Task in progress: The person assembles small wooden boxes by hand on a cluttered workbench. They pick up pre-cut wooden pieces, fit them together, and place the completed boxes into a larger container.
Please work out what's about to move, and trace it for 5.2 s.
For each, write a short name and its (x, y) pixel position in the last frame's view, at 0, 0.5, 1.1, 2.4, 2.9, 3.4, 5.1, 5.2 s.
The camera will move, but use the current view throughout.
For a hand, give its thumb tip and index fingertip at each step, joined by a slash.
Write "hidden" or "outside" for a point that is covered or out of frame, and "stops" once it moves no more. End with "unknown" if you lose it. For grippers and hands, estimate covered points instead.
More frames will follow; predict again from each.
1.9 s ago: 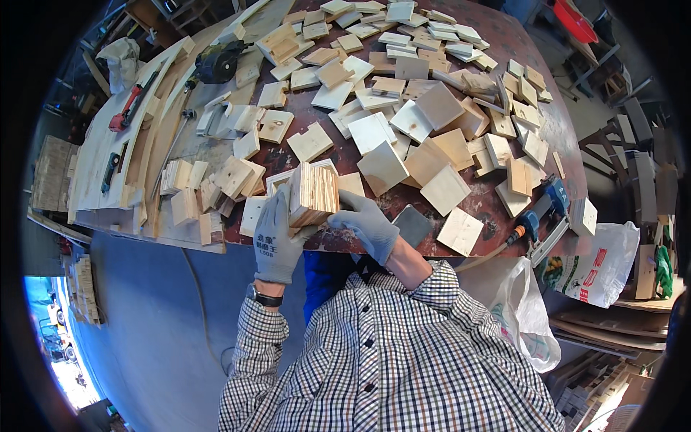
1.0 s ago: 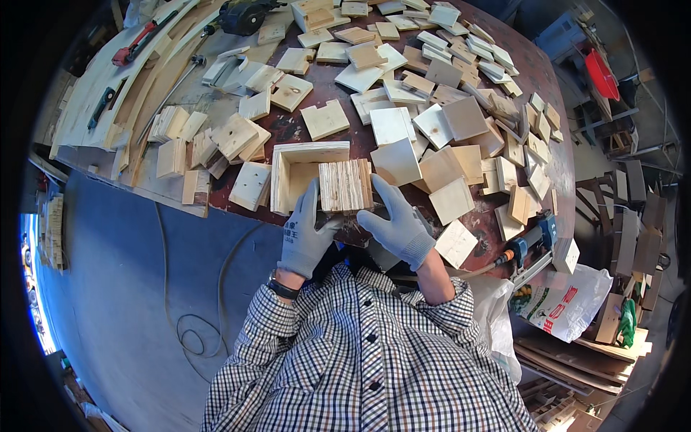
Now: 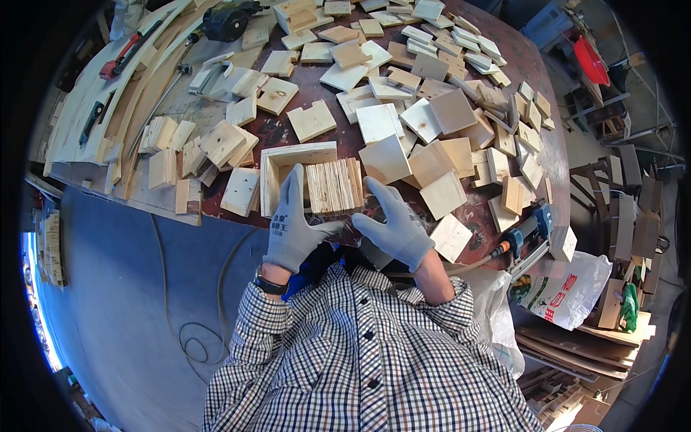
small bunch of pale plywood squares: (499, 165) (499, 165) (498, 165) (359, 169) (355, 172) (376, 168) (361, 183) (361, 183)
left hand: (341, 225)/(297, 166) (342, 227)/(293, 172) (334, 232)/(285, 181) (338, 192)/(297, 170) (339, 191)/(316, 172) (344, 196)/(298, 168) (347, 196)/(307, 173) (347, 196)/(307, 173)
right hand: (357, 220)/(371, 181) (365, 221)/(377, 184) (490, 173)/(503, 169) (365, 192)/(372, 189) (364, 185)/(364, 181) (377, 189)/(380, 147) (372, 191)/(371, 171) (373, 191)/(372, 170)

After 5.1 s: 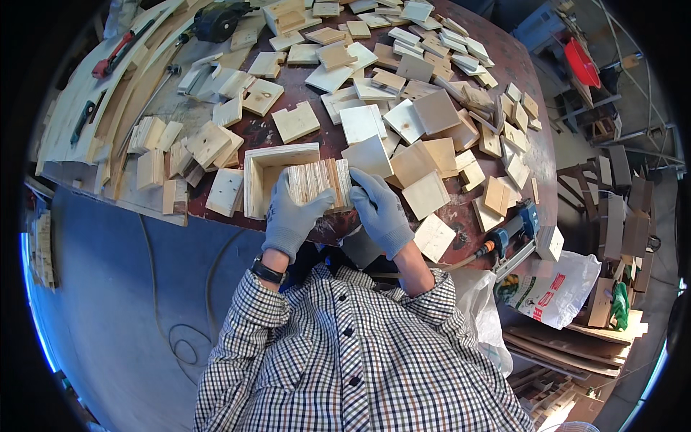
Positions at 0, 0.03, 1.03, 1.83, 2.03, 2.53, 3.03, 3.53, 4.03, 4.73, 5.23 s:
thick stack of plywood squares: (317, 185) (317, 185) (317, 206) (318, 189) (319, 191) (319, 188) (313, 185) (311, 187) stops
small bunch of pale plywood squares: (343, 183) (343, 183) (344, 210) (343, 187) (343, 188) (344, 185) (345, 174) (399, 172) (372, 178) (364, 180) (352, 183)
thin tan square board: hidden hidden hidden hidden hidden (335, 162) (329, 154) (339, 176) stops
left hand: (329, 196)/(291, 173) (329, 196)/(291, 173) (334, 234)/(288, 192) (330, 204)/(292, 179) (329, 204)/(294, 179) (330, 205)/(292, 177) (333, 203)/(301, 177) (330, 199)/(295, 176) stops
right hand: (354, 191)/(353, 170) (354, 191)/(354, 170) (353, 226)/(355, 199) (352, 221)/(352, 170) (341, 218)/(351, 174) (339, 217)/(352, 170) (333, 185)/(357, 156) (407, 171)/(427, 147) (379, 178)/(401, 149) (372, 179)/(391, 151) (350, 183)/(368, 155)

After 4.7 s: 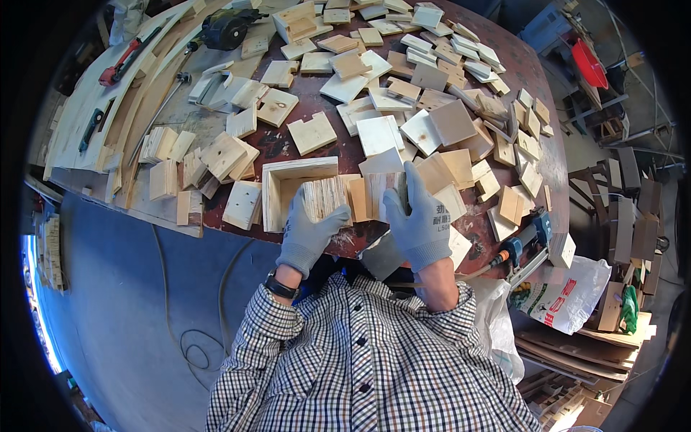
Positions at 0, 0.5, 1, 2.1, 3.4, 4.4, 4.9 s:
thick stack of plywood squares: (325, 199) (324, 198) (310, 206) (318, 200) (320, 205) (309, 205) (305, 204)
small bunch of pale plywood squares: (383, 194) (371, 198) (335, 198) hidden hidden hidden hidden
thin tan square board: (357, 200) (357, 200) (357, 200) (349, 187) (409, 200) stops
left hand: (344, 211)/(312, 190) (344, 210)/(315, 189) (330, 219)/(308, 199) (333, 211)/(305, 195) (336, 241)/(299, 207) (316, 227)/(315, 197) (311, 226)/(305, 183)
right hand: (391, 194)/(410, 165) (370, 198)/(387, 169) (335, 209)/(348, 185) (345, 210)/(359, 194) (436, 201)/(435, 184) (348, 202)/(355, 183) (332, 209)/(339, 191)

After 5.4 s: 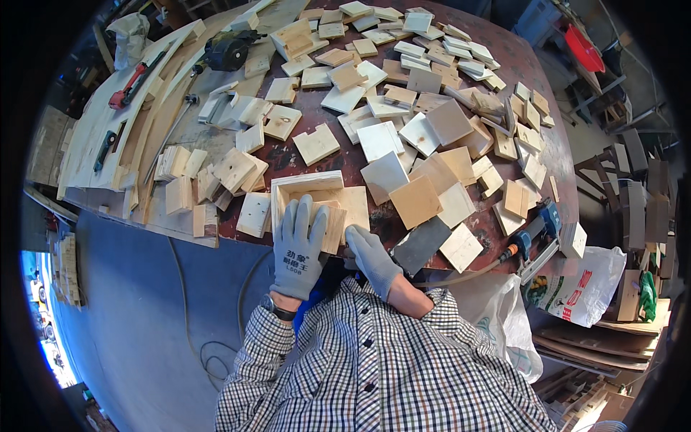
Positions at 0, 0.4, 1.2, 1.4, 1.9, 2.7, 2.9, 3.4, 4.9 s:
thick stack of plywood squares: (322, 227) (318, 226) (332, 210) (335, 206) (339, 206) (334, 202) (342, 202) (333, 204) (323, 208)
thin tan square board: (416, 202) (416, 202) (416, 202) (416, 202) (405, 205) (359, 199) (366, 199) (359, 196) (360, 209)
small bunch of light wood blocks: hidden hidden hidden hidden hidden hidden hidden (376, 192) (503, 202)
left hand: (325, 242)/(320, 209) (328, 244)/(313, 207) (357, 237)/(302, 200) (352, 234)/(341, 205) (353, 232)/(341, 204) (347, 235)/(345, 205) (351, 235)/(348, 205) (354, 235)/(350, 205) (342, 238)/(326, 207)
right hand: (348, 230)/(341, 242) (349, 219)/(338, 221) (355, 226)/(365, 202) (365, 224)/(367, 207) (421, 210)/(435, 197) (350, 225)/(360, 192) (359, 226)/(366, 199) (370, 221)/(377, 191) (521, 206)/(526, 196)

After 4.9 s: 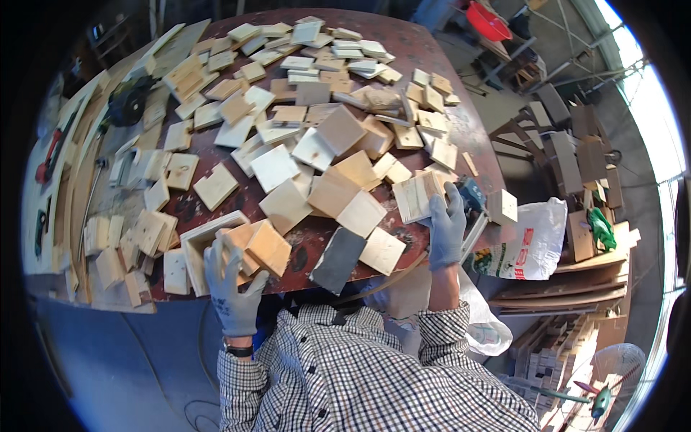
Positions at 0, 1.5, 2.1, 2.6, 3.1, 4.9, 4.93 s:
thick stack of plywood squares: (238, 249) (248, 250) (258, 243) (256, 244) (246, 250) stops
small bunch of light wood blocks: (418, 197) (433, 167) stops
orange-brown wood block with holes: hidden hidden (288, 224) (291, 230) (275, 238) (261, 239) (260, 239)
left hand: (264, 274)/(239, 249) (269, 280)/(252, 255) (276, 277)/(272, 244) (274, 269)/(273, 237) (277, 277)/(256, 245) (276, 277)/(267, 252) (276, 277)/(267, 252)
right hand: (437, 197)/(442, 184) (293, 107)/(304, 104) (301, 239)/(306, 221) (302, 253)/(306, 218) (278, 255)/(290, 228) (300, 102)/(299, 102) (300, 102)/(299, 104)

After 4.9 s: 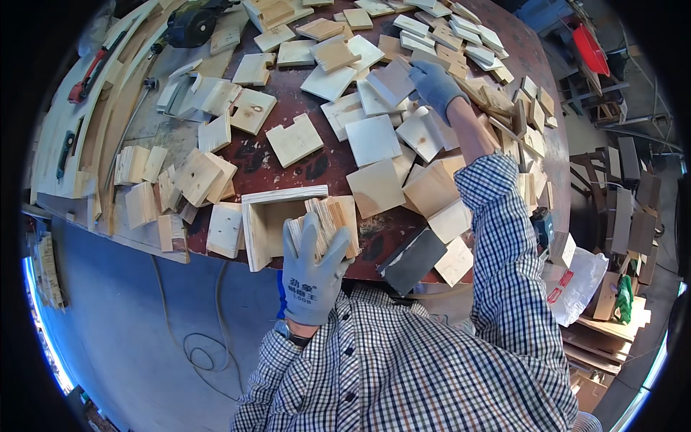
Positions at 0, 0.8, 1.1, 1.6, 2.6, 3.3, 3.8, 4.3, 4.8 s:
thick stack of plywood squares: (317, 225) (319, 223) (318, 221) (318, 221) (324, 226) (327, 221) (326, 246) (289, 210) (278, 211)
orange-brown wood block with holes: (336, 216) (338, 212) (339, 210) (338, 211) (343, 222) (347, 214) (347, 235) (280, 211) (277, 212)
small bunch of beige plywood squares: (391, 83) (407, 91) (408, 94) stops
left hand: (342, 260)/(342, 234) (346, 255)/(343, 226) (346, 253)/(344, 224) (346, 253)/(343, 224) (346, 255)/(299, 215) (333, 257)/(293, 193) (328, 273)/(311, 218) (287, 240)/(271, 174) (268, 217)/(241, 182)
right hand: (409, 70)/(405, 71) (424, 81)/(424, 81) (428, 89)/(432, 78) (399, 169)/(405, 138) (346, 266)/(358, 210) (343, 260)/(357, 205) (344, 249)/(342, 225) (319, 221)/(324, 207) (304, 231)/(312, 212)

